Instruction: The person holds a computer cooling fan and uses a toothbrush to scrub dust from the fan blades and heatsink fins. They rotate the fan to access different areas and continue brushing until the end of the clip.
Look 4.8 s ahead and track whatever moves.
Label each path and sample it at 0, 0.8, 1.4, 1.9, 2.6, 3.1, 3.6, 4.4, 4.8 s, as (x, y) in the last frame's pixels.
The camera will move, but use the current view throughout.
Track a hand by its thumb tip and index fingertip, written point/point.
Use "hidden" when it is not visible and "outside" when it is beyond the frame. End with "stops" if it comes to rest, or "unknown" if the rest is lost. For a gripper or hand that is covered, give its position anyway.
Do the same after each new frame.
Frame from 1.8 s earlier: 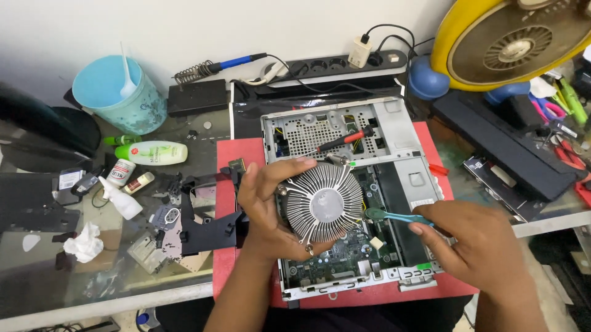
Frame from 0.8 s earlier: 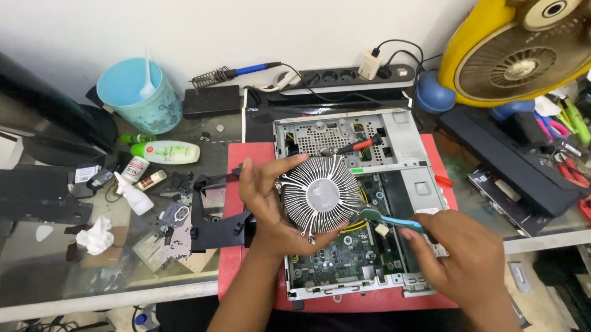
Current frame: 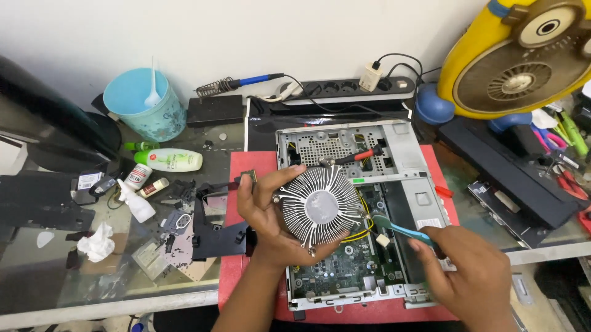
round cooling fan with silver heatsink: (319, 206) (323, 207) (324, 206) (327, 212) (330, 211) (329, 206) (335, 205) (322, 199) (325, 197)
blue-green toothbrush: (410, 232) (397, 224) (414, 218) (398, 203) (404, 204) (481, 278) (452, 262) (413, 242) (396, 227)
left hand: (342, 228)/(247, 179) (341, 231)/(251, 180) (344, 235)/(254, 177) (345, 241)/(263, 172) (348, 242)/(265, 170) (345, 231)/(261, 170) (350, 232)/(268, 167) (343, 228)/(257, 163) (346, 225)/(266, 157)
right hand: (416, 242)/(424, 235) (409, 238)/(404, 230) (426, 232)/(420, 214) (417, 205)/(402, 194) (418, 204)/(407, 194) outside/(462, 262) unknown

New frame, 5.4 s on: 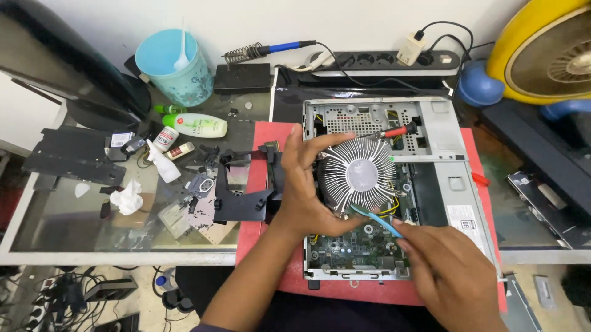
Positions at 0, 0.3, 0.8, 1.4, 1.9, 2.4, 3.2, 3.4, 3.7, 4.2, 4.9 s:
round cooling fan with silver heatsink: (358, 175) (357, 174) (357, 175) (357, 176) (346, 164) (344, 163) (351, 170) (355, 171) (359, 180) (360, 185) (358, 190)
blue-green toothbrush: (385, 225) (383, 223) (382, 221) (385, 221) (369, 229) (369, 228) (418, 206) (423, 208) (453, 185) (444, 164) (363, 147)
left hand: (378, 210)/(298, 130) (378, 208)/(301, 130) (377, 207)/(304, 131) (376, 205)/(304, 132) (370, 189)/(286, 133) (368, 187)/(279, 134) (374, 197)/(289, 137) (375, 199)/(293, 135) (372, 215)/(302, 128) (371, 223)/(310, 125) (365, 232)/(306, 122)
right hand: (405, 244)/(398, 225) (401, 241)/(394, 224) (399, 239)/(396, 223) (401, 231)/(399, 221) (393, 245)/(386, 232) (400, 246)/(388, 231) (443, 224)/(436, 212) (449, 225)/(443, 216) (474, 195)/(472, 189) (474, 181)/(464, 165) (401, 137)/(376, 138)

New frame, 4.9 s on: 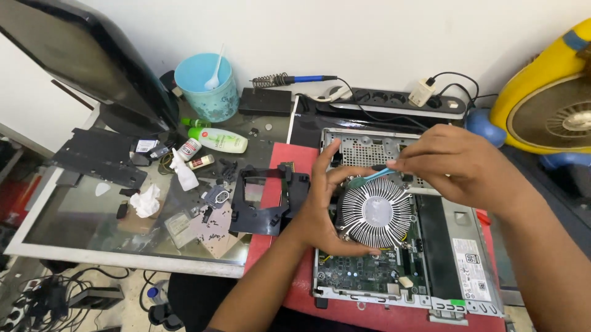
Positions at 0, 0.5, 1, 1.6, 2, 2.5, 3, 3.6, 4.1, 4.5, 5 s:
blue-green toothbrush: (380, 173) (384, 166) (390, 164) (436, 189) (435, 197) (440, 199) (432, 196) (447, 178) (437, 175) (436, 174) (432, 177)
left hand: (378, 252)/(334, 146) (379, 256)/(339, 145) (379, 254)/(331, 145) (381, 246)/(325, 149) (381, 246)/(326, 151) (381, 244)/(323, 148) (379, 244)/(324, 147) (376, 248)/(327, 145) (384, 250)/(333, 140) (389, 248)/(338, 139) (381, 248)/(337, 142)
right hand: (416, 168)/(393, 166) (413, 167)/(388, 160) (421, 161)/(396, 154) (456, 208)/(445, 188) (448, 219)/(443, 199) (452, 222)/(448, 201) (452, 214)/(446, 198) (471, 193)/(455, 179) (462, 180)/(443, 172) (457, 184)/(443, 172) (457, 183)/(441, 174)

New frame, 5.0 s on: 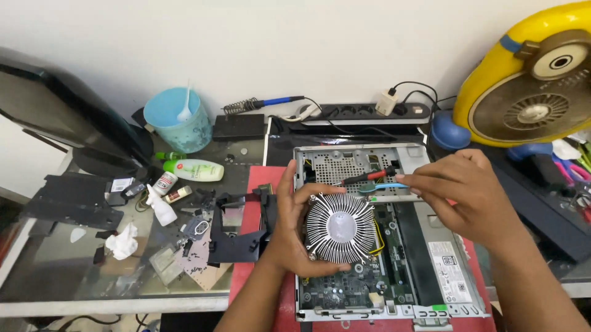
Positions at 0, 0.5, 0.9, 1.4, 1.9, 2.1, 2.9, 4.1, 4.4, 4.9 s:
blue-green toothbrush: (393, 185) (399, 188) (398, 186) (417, 187) (404, 201) (403, 202) (410, 202) (405, 240) (406, 247) (403, 243)
right hand: (417, 188)/(400, 181) (425, 187)/(408, 183) (422, 184)/(406, 181) (429, 190)/(423, 186) (415, 201)/(412, 199) (417, 200)/(411, 199) (429, 203)/(425, 206) (428, 244)/(416, 237) (428, 248)/(417, 243) (423, 248)/(417, 245)

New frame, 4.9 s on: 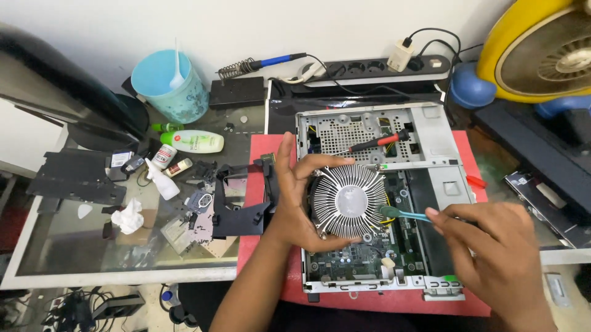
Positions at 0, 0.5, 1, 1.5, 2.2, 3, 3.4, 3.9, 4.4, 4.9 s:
round cooling fan with silver heatsink: (349, 200) (355, 200) (358, 201) (362, 197) (355, 198) (358, 201) stops
blue-green toothbrush: (418, 216) (429, 207) (441, 220) (436, 209) (441, 215) (426, 216) (433, 212) (421, 217) (434, 219) (431, 212)
left hand: (360, 234)/(288, 136) (362, 233)/(292, 137) (362, 230)/(327, 165) (368, 234)/(336, 154) (361, 231)/(339, 162) (365, 236)/(310, 143) (366, 236)/(306, 153) (368, 237)/(304, 152) (369, 245)/(312, 151) (368, 238)/(316, 148)
right hand: (441, 222)/(434, 218) (447, 217)/(440, 208) (476, 232)/(456, 220) (468, 224)/(451, 210) (483, 231)/(455, 214) (456, 222)/(443, 216) (453, 223)/(446, 219) (449, 230)/(439, 219) (458, 232)/(448, 220) (467, 235)/(446, 213)

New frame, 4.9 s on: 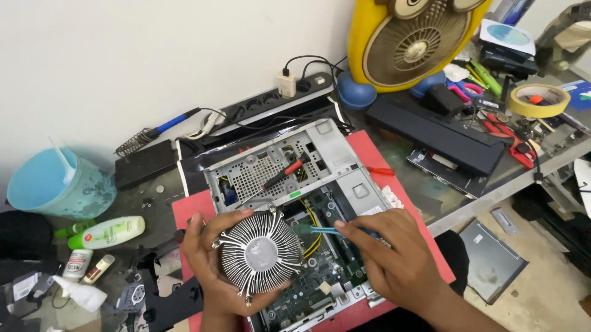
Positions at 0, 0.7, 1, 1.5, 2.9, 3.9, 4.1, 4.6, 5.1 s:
round cooling fan with silver heatsink: (260, 252) (257, 254) (254, 256) (253, 253) (259, 253) (255, 252) (249, 251) (247, 256) (253, 258)
blue-green toothbrush: (330, 230) (320, 236) (319, 234) (321, 233) (317, 228) (329, 232) (320, 247) (322, 218) (538, 168)
left hand: (285, 278)/(196, 216) (289, 279)/(196, 210) (288, 280)/(192, 214) (211, 241)/(192, 210) (282, 265)/(188, 212) (286, 276)/(188, 214) (276, 277)/(185, 218) (276, 278)/(184, 221) (280, 282)/(188, 226)
right hand: (366, 237)/(340, 226) (360, 244)/(334, 231) (360, 241)/(335, 229) (366, 247)/(334, 228) (350, 249)/(331, 232) (359, 255)/(339, 236) (351, 263)/(331, 240) (355, 246)/(331, 227) (523, 195)/(528, 184)

